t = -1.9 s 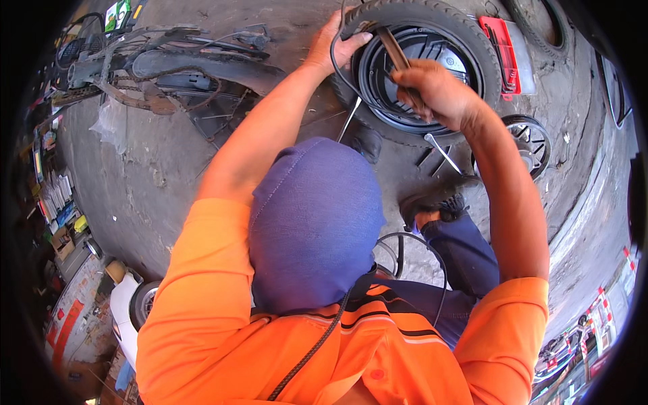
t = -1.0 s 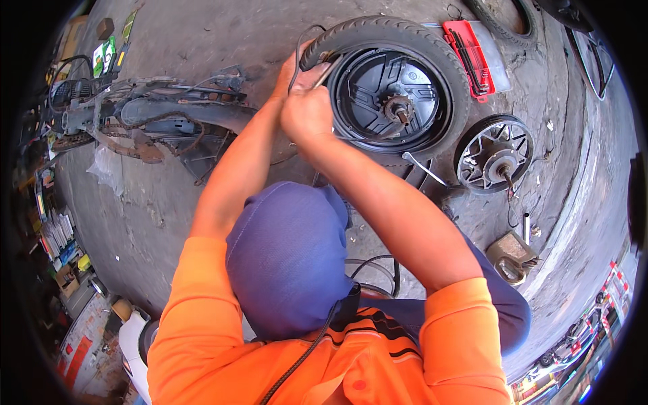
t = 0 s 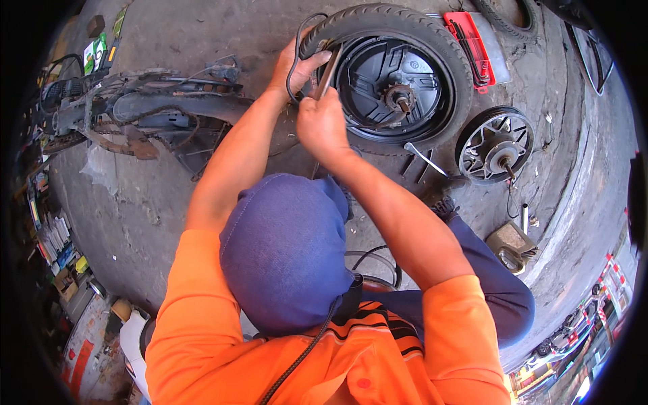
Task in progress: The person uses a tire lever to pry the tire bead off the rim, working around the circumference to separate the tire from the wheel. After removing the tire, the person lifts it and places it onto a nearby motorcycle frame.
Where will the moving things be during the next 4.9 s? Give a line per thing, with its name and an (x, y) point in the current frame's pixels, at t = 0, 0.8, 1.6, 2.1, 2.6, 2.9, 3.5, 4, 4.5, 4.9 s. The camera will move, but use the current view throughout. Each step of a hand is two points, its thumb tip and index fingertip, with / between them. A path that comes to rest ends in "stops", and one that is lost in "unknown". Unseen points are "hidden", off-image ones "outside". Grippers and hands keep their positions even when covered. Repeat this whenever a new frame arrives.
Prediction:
flat rusty tire lever: (326, 79) (337, 78) (367, 71) (392, 68) (414, 205) (404, 194) stops
long screwdriver with red and black handle: (315, 170) (315, 170) (315, 170) (315, 170) (315, 170) (315, 170) (317, 148) (363, 169) (442, 179) (430, 138)
left hand: (329, 53)/(316, 28) (325, 54)/(315, 31) (328, 55)/(318, 31) (326, 52)/(318, 28) (324, 54)/(329, 45) (324, 51)/(329, 45) (325, 53)/(325, 50) (332, 53)/(330, 44) (330, 44)/(328, 40) (332, 51)/(329, 46)
right hand: (308, 100)/(313, 100) (300, 93)/(311, 90) (367, 90)/(370, 98) (425, 75)/(440, 85) (416, 209)/(424, 206) (406, 199)/(412, 195) (297, 155)/(305, 162) (347, 166)/(342, 170) (420, 183)/(419, 187) (422, 168)/(418, 174)

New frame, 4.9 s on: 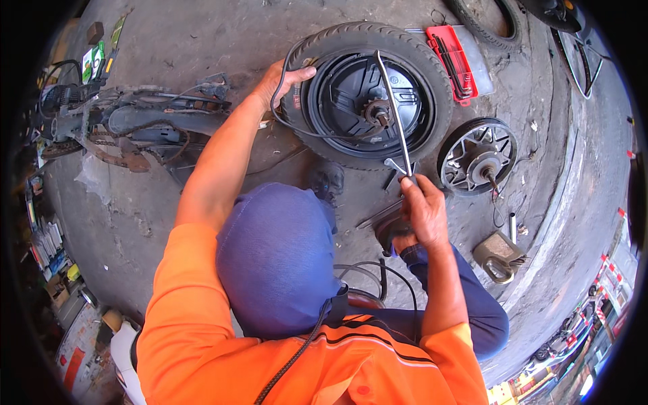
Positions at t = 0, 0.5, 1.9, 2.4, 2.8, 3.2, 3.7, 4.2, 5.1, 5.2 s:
long screwdriver with red and black handle: (404, 152) (405, 131) (393, 129) (420, 83) (422, 35) (388, 12) (388, 2) (460, 46) (450, 93) (448, 97)
left hand: (315, 70)/(313, 64) (313, 71)/(312, 64) (315, 71)/(313, 66) (318, 69)/(313, 61) (317, 68)/(313, 61) (318, 67)/(315, 60) (261, 24)/(268, 28) (359, 36)/(355, 16) (357, 33)/(357, 12) (355, 31)/(357, 11)
right hand: (401, 182)/(398, 188) (407, 149)/(406, 153) (422, 167)/(402, 124) (504, 85)/(447, 60) outside outside unknown

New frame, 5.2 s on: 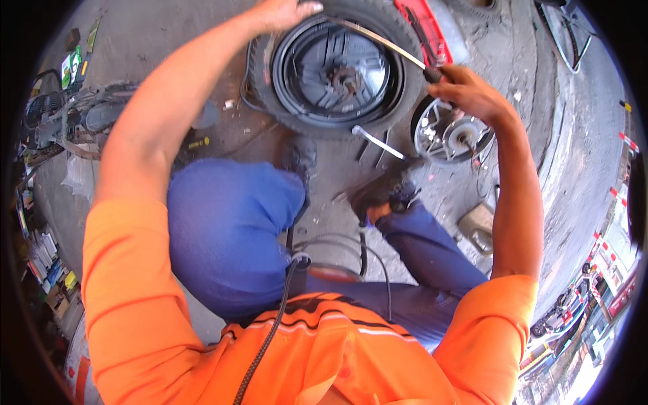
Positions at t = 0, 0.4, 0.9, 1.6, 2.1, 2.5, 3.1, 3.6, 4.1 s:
long screwdriver with red and black handle: (413, 60) (386, 74) (382, 84) (296, 101) (376, 86) (373, 88) (354, 102) (383, 107) (382, 108)
left hand: (316, 5)/outside (316, 6)/outside (326, 12)/outside (328, 11)/outside (321, 17)/outside (322, 32)/outside (330, 23)/outside outside/(311, 1) (322, 9)/outside
right hand: (434, 88)/(436, 80) (386, 94)/(404, 93) (387, 116)/(411, 121) (264, 120)/(272, 131) (379, 112)/(386, 121) (377, 111)/(383, 120) (339, 112)/(341, 126) (369, 142)/(384, 124) (385, 117)/(368, 128)

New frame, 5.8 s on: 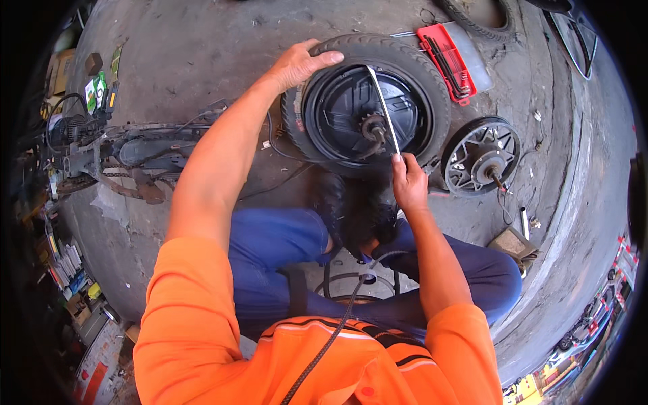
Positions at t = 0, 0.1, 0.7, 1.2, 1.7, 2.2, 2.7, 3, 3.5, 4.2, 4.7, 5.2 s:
long screwdriver with red and black handle: (393, 138) (393, 140) (417, 143) (414, 101) outside outside (435, 124) (341, 127) (332, 126) (349, 135) (356, 131) (408, 151)
left hand: (342, 58)/(327, 47) (343, 60)/(327, 46) (347, 57)/(336, 47) (351, 55)/(337, 48) (356, 57)/(332, 49) (364, 50)/(347, 35) (365, 48)/(351, 31) (367, 53)/(359, 20) (363, 75)/(391, 29) (378, 67)/(375, 31) (385, 55)/(360, 26) (387, 51)/(365, 30)
right hand: (393, 155)/(395, 161) (392, 158)/(394, 163) (423, 171)/(418, 169) (476, 94)/(472, 78) outside outside (437, 155)/(443, 145) (313, 145)/(322, 158) (307, 141)/(317, 150) (328, 151)/(330, 162) (334, 137)/(333, 148) (392, 179)/(404, 166)

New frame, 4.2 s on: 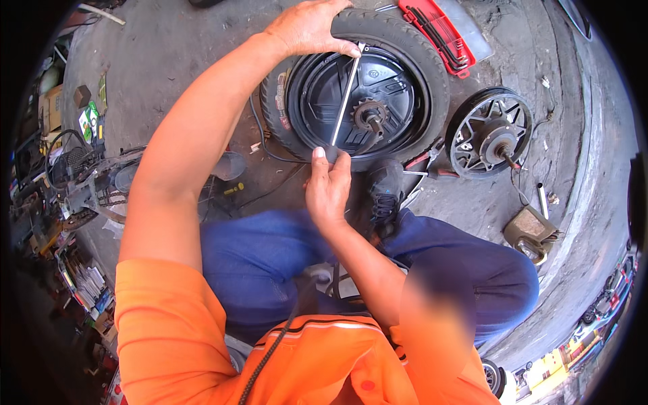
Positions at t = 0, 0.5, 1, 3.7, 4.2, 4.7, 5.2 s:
long screwdriver with red and black handle: (337, 128) (344, 123) (400, 140) hidden outside (426, 114) (333, 108)
left hand: (355, 49)/(347, 9) (361, 34)/(332, 8) (363, 29)/(338, 10) (360, 42)/(330, 10) (380, 29)/(359, 4) (381, 27)/(359, 2) (370, 48)/outside
right hand: (316, 149)/(321, 160) (320, 133)/(322, 145) (383, 176)/(398, 158) unknown

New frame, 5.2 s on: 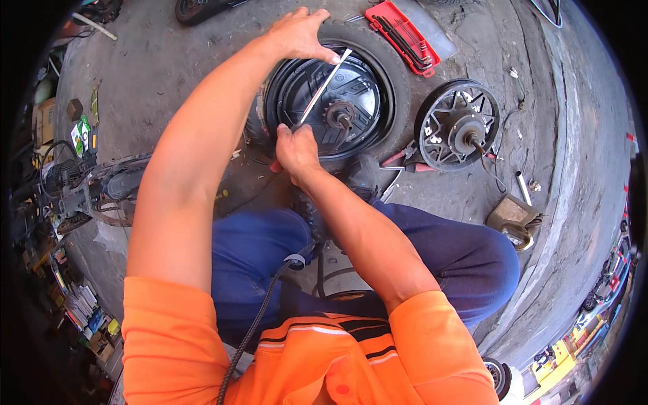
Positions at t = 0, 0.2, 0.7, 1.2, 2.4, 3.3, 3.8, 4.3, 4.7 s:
long screwdriver with red and black handle: (307, 112) (310, 114) (312, 116) (313, 123) (406, 119) (434, 41) (433, 13) (437, 22) (440, 31)
left hand: (337, 56)/(324, 13) (328, 67)/(316, 17) (335, 68)/(333, 8) (350, 44)/(332, 24) (357, 35)/(325, 28) (356, 35)/(321, 32) (352, 43)/(313, 34) (354, 45)/(320, 27) (362, 46)/(352, 18)
right hand: (281, 123)/(290, 139) (285, 127)/(294, 140) (286, 118)/(290, 131) (289, 129)/(295, 143) (459, 146)/(465, 133) outside outside unknown

